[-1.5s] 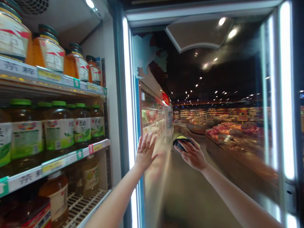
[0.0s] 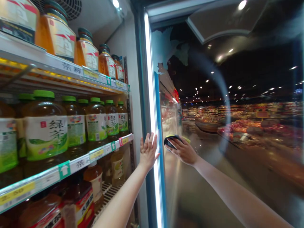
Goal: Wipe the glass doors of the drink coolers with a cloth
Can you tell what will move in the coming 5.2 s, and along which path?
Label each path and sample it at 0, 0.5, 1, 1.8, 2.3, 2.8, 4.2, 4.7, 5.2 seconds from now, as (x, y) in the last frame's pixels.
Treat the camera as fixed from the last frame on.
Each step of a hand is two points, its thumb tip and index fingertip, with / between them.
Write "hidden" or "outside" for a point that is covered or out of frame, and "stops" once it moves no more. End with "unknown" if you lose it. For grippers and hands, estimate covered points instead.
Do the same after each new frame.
dark gray and yellow cloth: (172, 141) (165, 143) (165, 141) (150, 121) (154, 117) (169, 126) (189, 153) (200, 153) (221, 152)
left hand: (159, 153)/(156, 135) (158, 155)/(152, 138) (157, 160)/(152, 142) unknown
right hand: (173, 147)/(165, 142) (164, 151)/(158, 147) (162, 151)/(159, 148) (149, 130)/(145, 127) (153, 129)/(147, 123) (166, 138)/(159, 132) (192, 161)/(183, 156) (200, 161)/(193, 155) (221, 161)/(213, 152)

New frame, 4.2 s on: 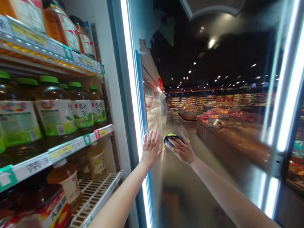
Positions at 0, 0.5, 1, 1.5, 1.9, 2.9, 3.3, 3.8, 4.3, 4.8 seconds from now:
dark gray and yellow cloth: (173, 140) (182, 139) (199, 137) (211, 137) (232, 136) (265, 125) (267, 119) (265, 135) (262, 137) (263, 130)
left hand: (162, 151)/(160, 134) (168, 148)/(166, 133) (181, 146)/(180, 130) (195, 143)/(196, 127) (199, 141)/(201, 125) (221, 136)/(230, 122) (226, 135)/(235, 122) unknown
right hand: (175, 147)/(167, 144) (182, 147)/(176, 142) (199, 144)/(193, 137) (212, 144)/(206, 137) (225, 142)/(225, 132) (255, 128)/(258, 118) (257, 124)/(260, 114) (259, 139)/(264, 131) (254, 142)/(253, 133) (255, 137)/(254, 128)

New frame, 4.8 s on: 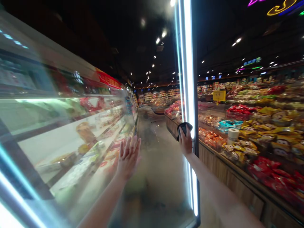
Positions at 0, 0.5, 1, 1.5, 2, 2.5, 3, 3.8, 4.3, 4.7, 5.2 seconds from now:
dark gray and yellow cloth: (184, 130) (186, 136) (179, 142) (167, 149) (156, 156) (144, 160) (118, 172) (72, 208) (52, 221) (42, 205) outside
left hand: (140, 155)/(140, 141) (132, 160)/(131, 145) (125, 165)/(123, 150) (107, 174)/(105, 159) (87, 185)/(82, 169) (77, 193)/(71, 177) (55, 209)/(50, 191) outside/(18, 215) outside outside outside
right hand: (180, 137)/(178, 128) (178, 143)/(178, 134) (170, 148)/(172, 139) (158, 156)/(159, 145) (148, 162)/(150, 150) (135, 167)/(135, 155) (113, 183)/(105, 174) (69, 219)/(45, 227) outside outside outside

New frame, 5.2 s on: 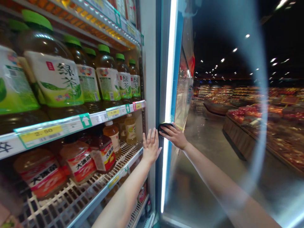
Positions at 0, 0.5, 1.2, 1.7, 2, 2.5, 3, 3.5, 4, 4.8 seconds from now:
dark gray and yellow cloth: (166, 129) (166, 81) (171, 156) (176, 151) (187, 145) (203, 146) (227, 153) (246, 161) (268, 168) (295, 161)
left hand: (161, 147)/(157, 131) (163, 139)/(157, 122) (164, 169)/(157, 152) (167, 171)/(164, 154) (169, 167)/(169, 149) (177, 159)/(180, 144) (188, 157)/(191, 144) (203, 159)/(209, 146) (216, 158)/(228, 150) (247, 162)/(267, 156)
right hand: (166, 135)/(159, 133) (163, 91)/(157, 85) (173, 161)/(166, 160) (173, 160)/(167, 157) (185, 154)/(179, 149) (196, 154)/(193, 147) (213, 157)/(214, 149) (231, 162)/(233, 154) (251, 168)/(258, 159) (281, 167)/(285, 156)

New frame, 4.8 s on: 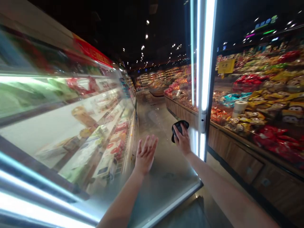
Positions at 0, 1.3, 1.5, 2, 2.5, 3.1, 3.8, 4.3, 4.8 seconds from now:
dark gray and yellow cloth: (180, 129) (185, 123) (193, 137) (184, 140) (167, 145) (194, 131) (197, 145) (191, 137) (183, 137)
right hand: (176, 137)/(174, 128) (182, 129)/(185, 119) (190, 137)/(195, 128) (183, 145)/(178, 136) (167, 151)/(159, 147) (192, 135)/(191, 129) (194, 146)/(195, 141) (186, 142)/(189, 135) (181, 143)/(181, 137)

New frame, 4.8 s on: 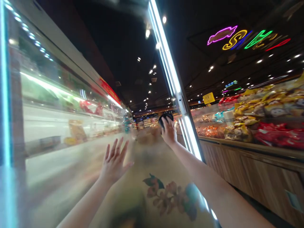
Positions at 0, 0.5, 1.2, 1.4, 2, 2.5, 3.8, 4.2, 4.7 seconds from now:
dark gray and yellow cloth: (166, 120) (161, 122) (128, 139) (151, 133) (127, 135) (117, 145) (69, 148) (21, 186) outside
left hand: (134, 161)/(128, 141) (134, 164)/(128, 144) (104, 179)/(97, 155) (94, 186)/(87, 162) (88, 194)/(82, 170) (85, 198)/(80, 174) outside/(13, 216) outside outside
right hand: (165, 129)/(163, 119) (158, 130)/(157, 121) (131, 144)/(124, 136) (147, 133)/(147, 127) (124, 131)/(126, 123) (115, 151)/(107, 145) (68, 160)/(55, 155) (25, 196)/outside outside

